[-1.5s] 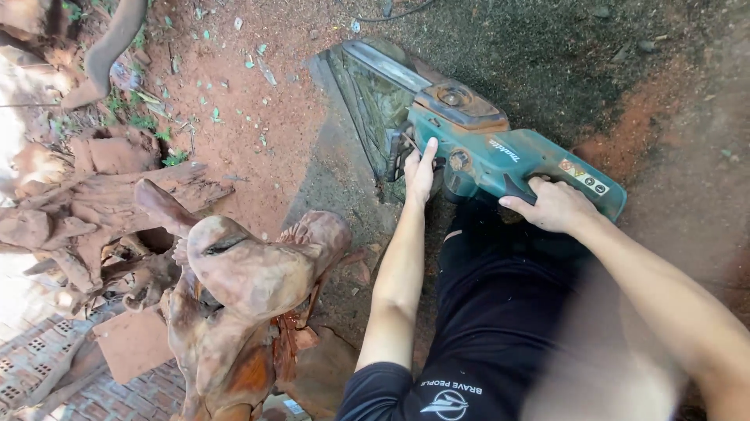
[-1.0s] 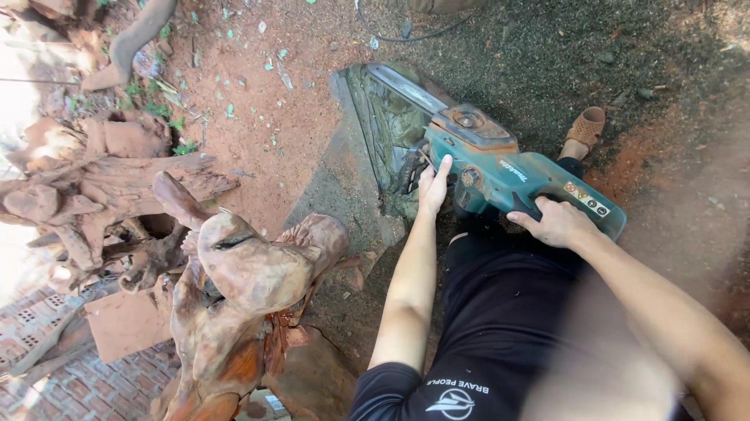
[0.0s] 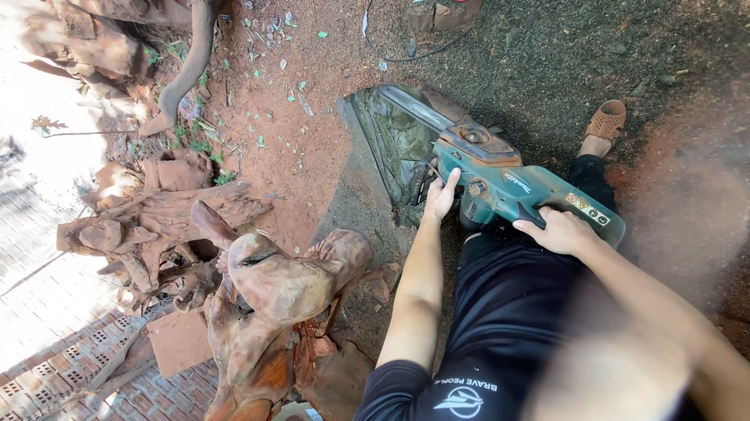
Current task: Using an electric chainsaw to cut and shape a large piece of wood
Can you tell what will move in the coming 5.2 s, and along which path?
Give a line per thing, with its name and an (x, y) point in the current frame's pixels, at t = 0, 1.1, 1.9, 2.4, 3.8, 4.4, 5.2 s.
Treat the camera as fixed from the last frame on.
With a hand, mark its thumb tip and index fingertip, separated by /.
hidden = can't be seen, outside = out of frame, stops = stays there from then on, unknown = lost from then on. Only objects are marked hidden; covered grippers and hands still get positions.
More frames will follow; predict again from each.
teal Makita electric chainsaw: (490, 175) (487, 178) (497, 165) (489, 173) (496, 176) (507, 177) (461, 209)
left hand: (458, 169)/(453, 175) (458, 166)/(452, 173) (461, 158)/(447, 172) (460, 162)/(448, 175) (464, 160)/(449, 177) (489, 157)/(468, 176) (439, 191)/(429, 198)
right hand: (515, 220)/(540, 214) (511, 217)/(534, 216) (523, 202)/(538, 209) (515, 212)/(531, 221) (521, 211)/(533, 228) (544, 209)/(551, 229) (473, 257)/(487, 278)

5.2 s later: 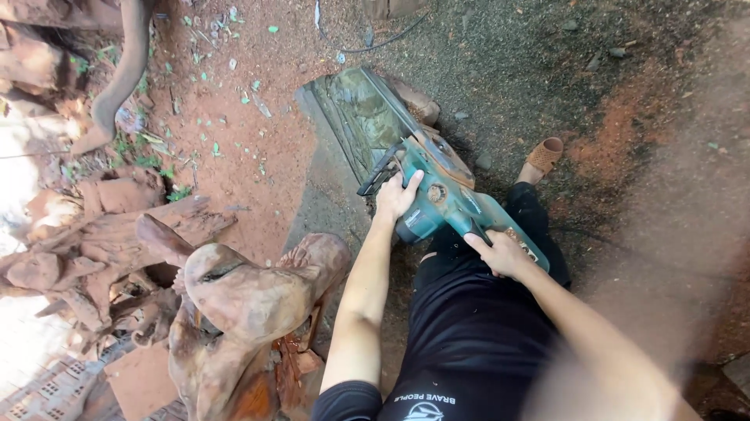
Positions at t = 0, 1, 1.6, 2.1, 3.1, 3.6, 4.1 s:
teal Makita electric chainsaw: (445, 187) (449, 186) (452, 185) (452, 185) (452, 183) (473, 178) (476, 172)
left hand: (420, 171)/(408, 181) (424, 166)/(410, 179) (431, 164)/(414, 178) (435, 163)/(417, 176) (441, 160)/(420, 172) (460, 158)/(436, 171) (462, 154)/(438, 170)
right hand: (464, 235)/(481, 256) (469, 227)/(482, 252) (475, 224)/(484, 249) (479, 224)/(486, 247) (481, 219)/(483, 242) (509, 213)/(509, 238) (513, 204)/(513, 233)

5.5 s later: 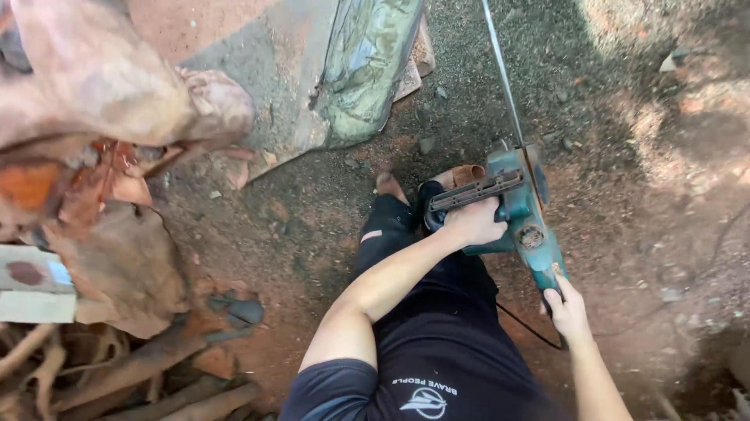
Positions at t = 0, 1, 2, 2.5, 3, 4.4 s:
teal Makita electric chainsaw: (524, 210) (431, 276) (456, 322) (395, 343) (352, 322) (247, 234)
left hand: (505, 223)/(497, 217) (415, 306)/(412, 303) (455, 368)/(441, 355) (366, 402)/(363, 363) (315, 367)/(307, 344) (235, 220)/(230, 211)
right hand: (546, 286)/(544, 270) (507, 303)/(510, 277) (527, 334)/(520, 304) (441, 384)/(440, 347) (371, 368)/(381, 342) (228, 272)/(231, 283)

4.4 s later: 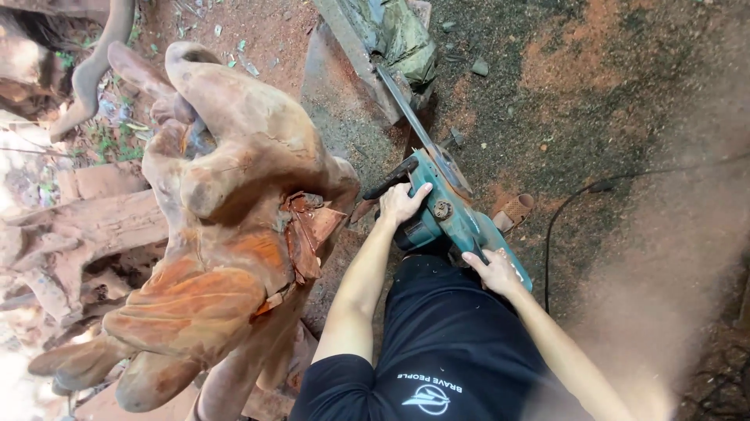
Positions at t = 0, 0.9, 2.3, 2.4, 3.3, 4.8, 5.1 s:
teal Makita electric chainsaw: (448, 201) (460, 224) (453, 216) (454, 218) (459, 226) (457, 231) (461, 234)
left hand: (430, 184)/(417, 197) (442, 209)/(429, 220) (427, 195)/(413, 210) (428, 198)/(414, 212) (441, 210)/(427, 220) (437, 213)/(423, 222) (440, 217)/(426, 225)
right hand: (465, 253)/(476, 269) (473, 276)/(483, 285) (464, 258)/(470, 266) (467, 262)/(472, 269) (471, 269)/(477, 275) (467, 273)/(473, 279) (469, 278)/(475, 284)

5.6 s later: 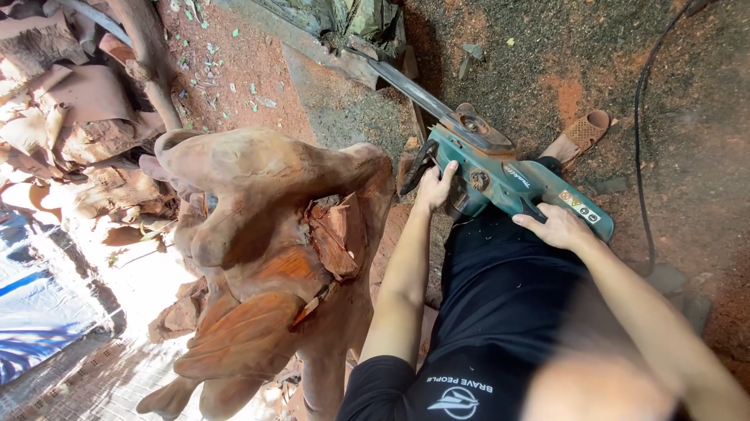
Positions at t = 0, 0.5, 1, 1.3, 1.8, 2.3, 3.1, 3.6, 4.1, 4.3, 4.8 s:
teal Makita electric chainsaw: (487, 167) (466, 159) (451, 151) (446, 145) (445, 143) (460, 153) (477, 160) (483, 163) (483, 164) (476, 160) (454, 151)
left hand: (454, 162)/(451, 176) (429, 152)/(427, 168) (413, 144)/(413, 161) (410, 139)/(411, 156) (409, 135)/(410, 151) (426, 145)/(425, 162) (444, 152)/(441, 166) (451, 156)/(447, 170) (452, 157)/(447, 171) (442, 154)/(439, 168) (419, 140)/(419, 156)
right hand: (514, 215)/(535, 219) (489, 203)/(509, 204) (470, 194)/(494, 193) (464, 189)/(489, 189) (466, 185)/(490, 189) (484, 194)/(506, 195) (502, 204)/(523, 206) (512, 206)/(533, 208) (509, 208)/(532, 211) (501, 204)/(523, 209) (479, 190)/(501, 202)

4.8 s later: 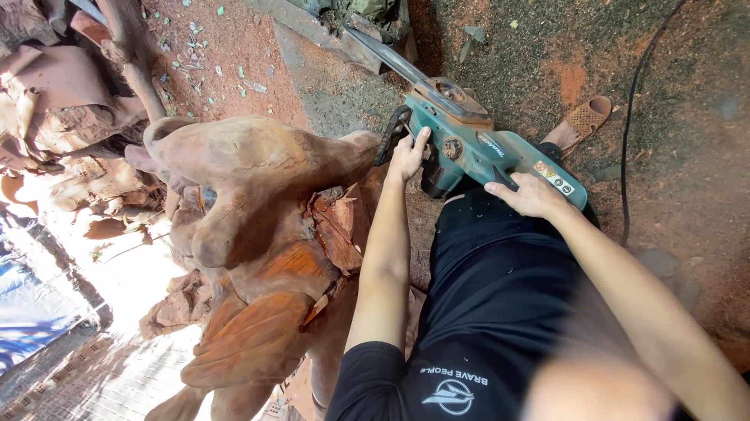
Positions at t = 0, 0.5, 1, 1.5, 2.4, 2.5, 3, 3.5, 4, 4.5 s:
teal Makita electric chainsaw: (463, 140) (457, 137) (460, 137) (473, 144) (485, 148) (487, 148) (488, 148) (474, 142) (465, 137) (478, 142)
left hand: (427, 129)/(425, 146) (418, 124)/(418, 140) (422, 123)/(422, 141) (438, 130)/(435, 147) (451, 137)/(447, 151) (451, 136)/(447, 151) (454, 139)/(450, 153) (440, 135)/(437, 150) (429, 128)/(428, 145) (444, 131)/(441, 149)
right hand: (489, 182)/(510, 193) (481, 176)/(503, 185) (482, 177)/(504, 184) (495, 186)/(515, 193) (508, 192)/(529, 197) (509, 192)/(530, 198) (514, 191)/(535, 199) (500, 187)/(523, 195) (489, 180)/(513, 191) (503, 186)/(527, 195)

